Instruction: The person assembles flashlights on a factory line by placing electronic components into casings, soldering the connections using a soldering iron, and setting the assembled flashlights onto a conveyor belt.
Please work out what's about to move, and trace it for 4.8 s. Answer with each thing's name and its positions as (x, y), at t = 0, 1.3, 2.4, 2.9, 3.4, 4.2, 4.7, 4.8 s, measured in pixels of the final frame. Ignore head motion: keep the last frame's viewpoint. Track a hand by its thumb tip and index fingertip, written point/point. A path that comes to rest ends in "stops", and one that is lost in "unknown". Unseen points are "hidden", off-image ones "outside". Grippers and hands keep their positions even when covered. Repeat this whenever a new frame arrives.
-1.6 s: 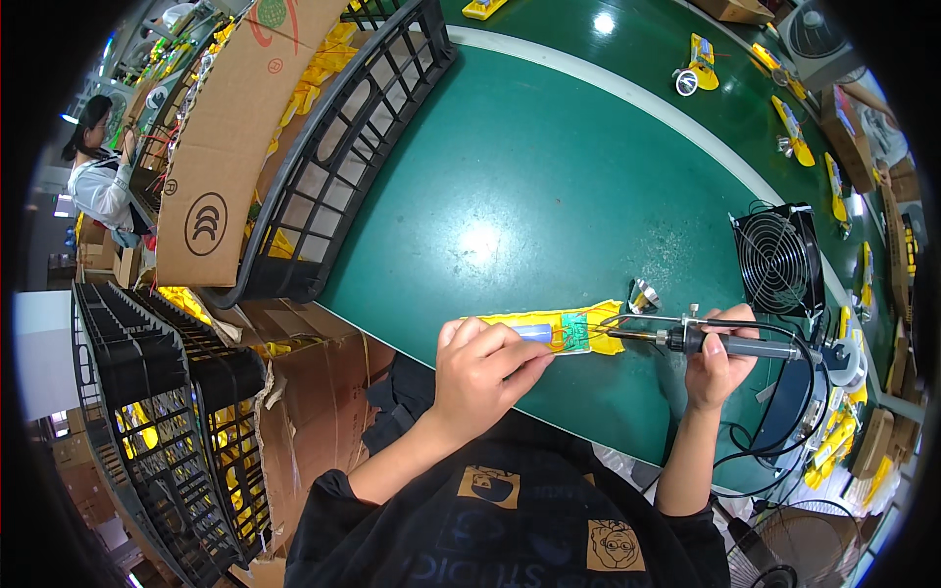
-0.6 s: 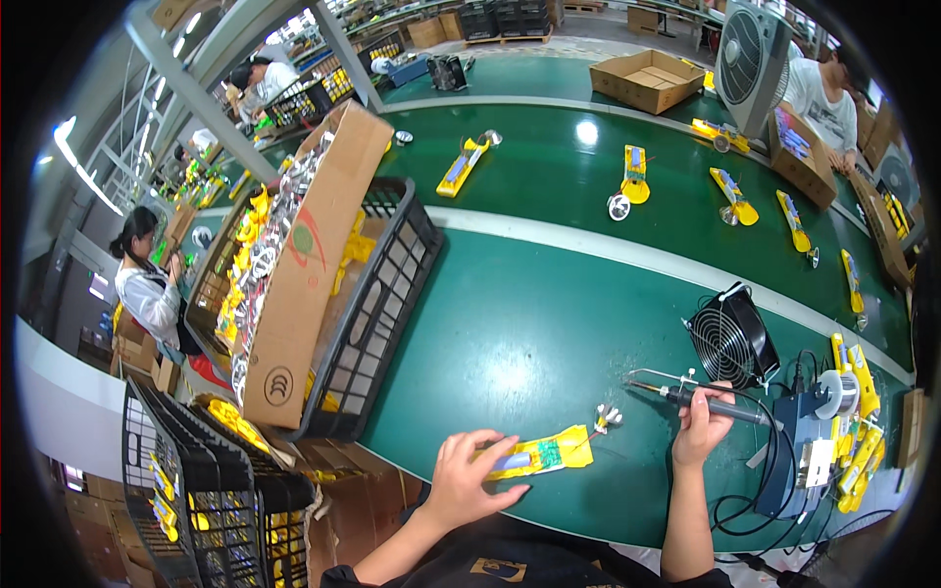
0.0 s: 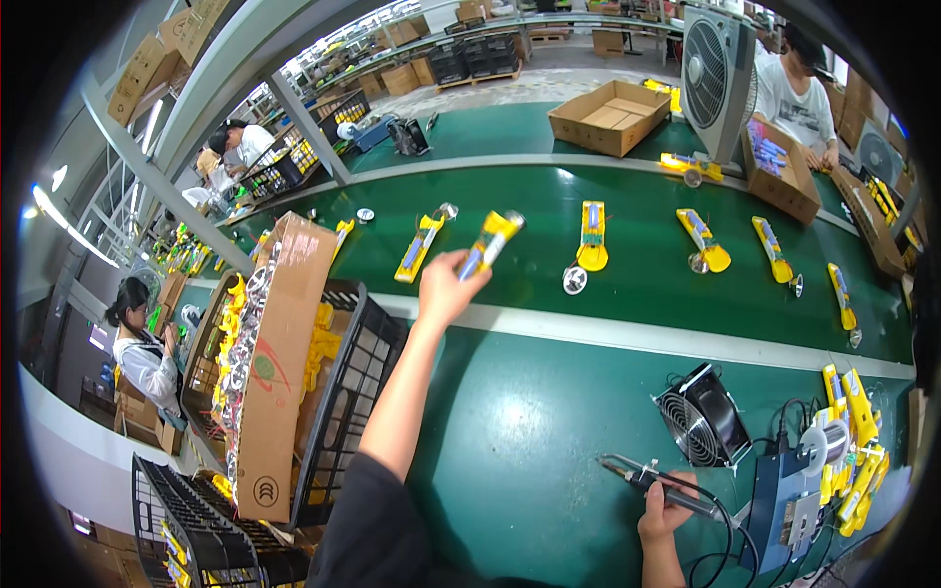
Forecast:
soldering iron: (665, 490) (708, 453) (716, 457) (703, 459) (671, 496) (627, 521) stops
yellow flashlight casing with circuit board: (488, 245) (421, 288) stops
yellow flashlight casing with circuit board: (593, 237) (544, 369) (530, 530) (518, 543) stops
left hand: (486, 272)/(470, 260) (521, 348)/(551, 334) (517, 538)/(518, 500) (522, 542)/(530, 533) (522, 546)/(519, 542) stops
right hand: (651, 487)/(659, 481) (695, 440)/(694, 440) (711, 446)/(713, 445) (705, 448)/(706, 449) (675, 488)/(680, 481) (607, 523)/(616, 517) stops

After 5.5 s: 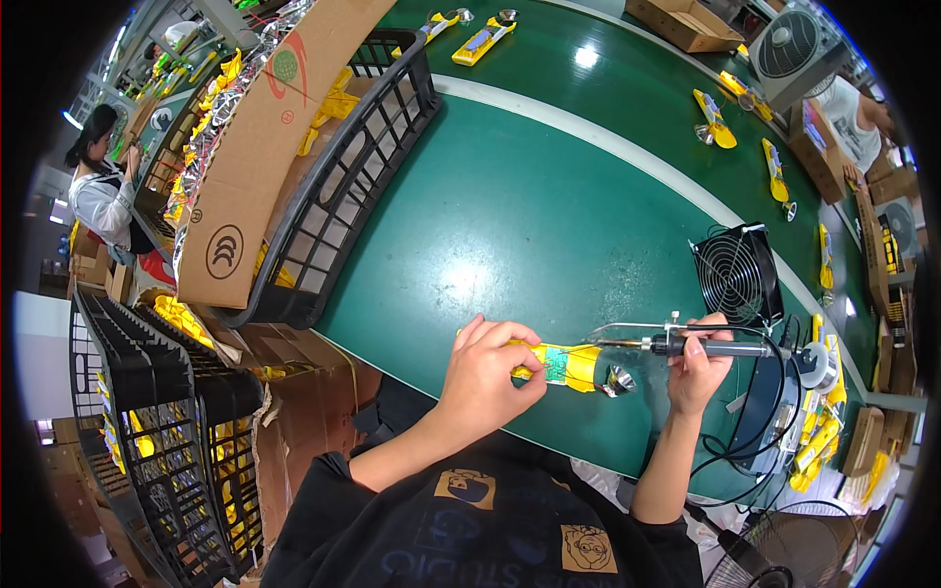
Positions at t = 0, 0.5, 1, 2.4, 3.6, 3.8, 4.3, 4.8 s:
soldering iron: (691, 347) (657, 352) (656, 353) (696, 340) (699, 329) (699, 330) (689, 343) (656, 359)
left hand: (535, 371)/(529, 369) (536, 372)/(531, 369) (537, 372)/(532, 369) (441, 380)/(447, 368) (501, 371)/(494, 364) (514, 368)/(511, 358) (523, 376)/(519, 370) (528, 384)/(522, 377)
right hand: (692, 337)/(692, 333) (641, 350)/(647, 348) (642, 351)/(647, 348) (702, 331)/(704, 328) (706, 318)/(706, 320) (707, 318)/(708, 320) (695, 331)/(697, 328) (651, 355)/(656, 349)

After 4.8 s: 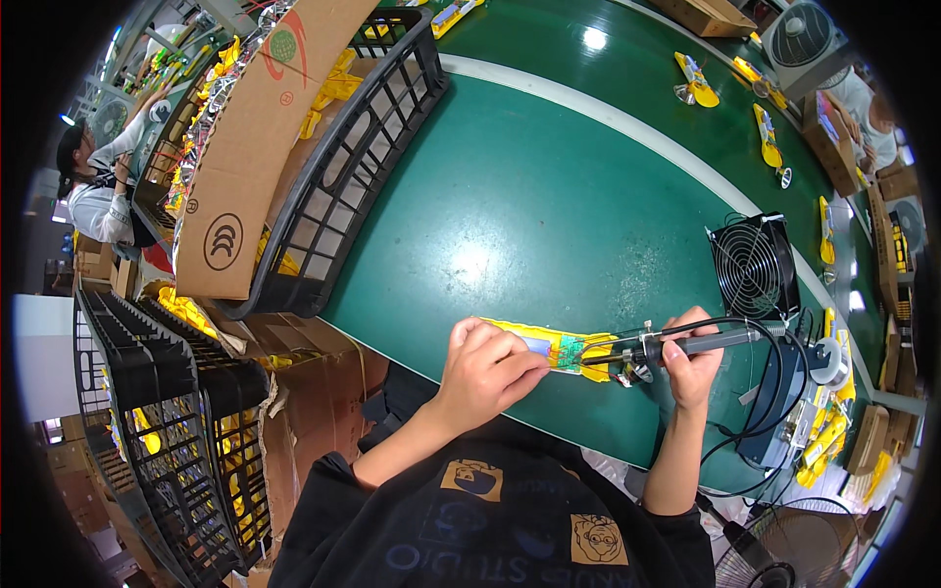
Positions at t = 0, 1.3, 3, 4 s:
soldering iron: (672, 348) (670, 350) (669, 348) (697, 335)
right hand: (667, 345)/(672, 338) (661, 348)/(668, 343) (664, 344)/(674, 336) (701, 332)/(700, 323)

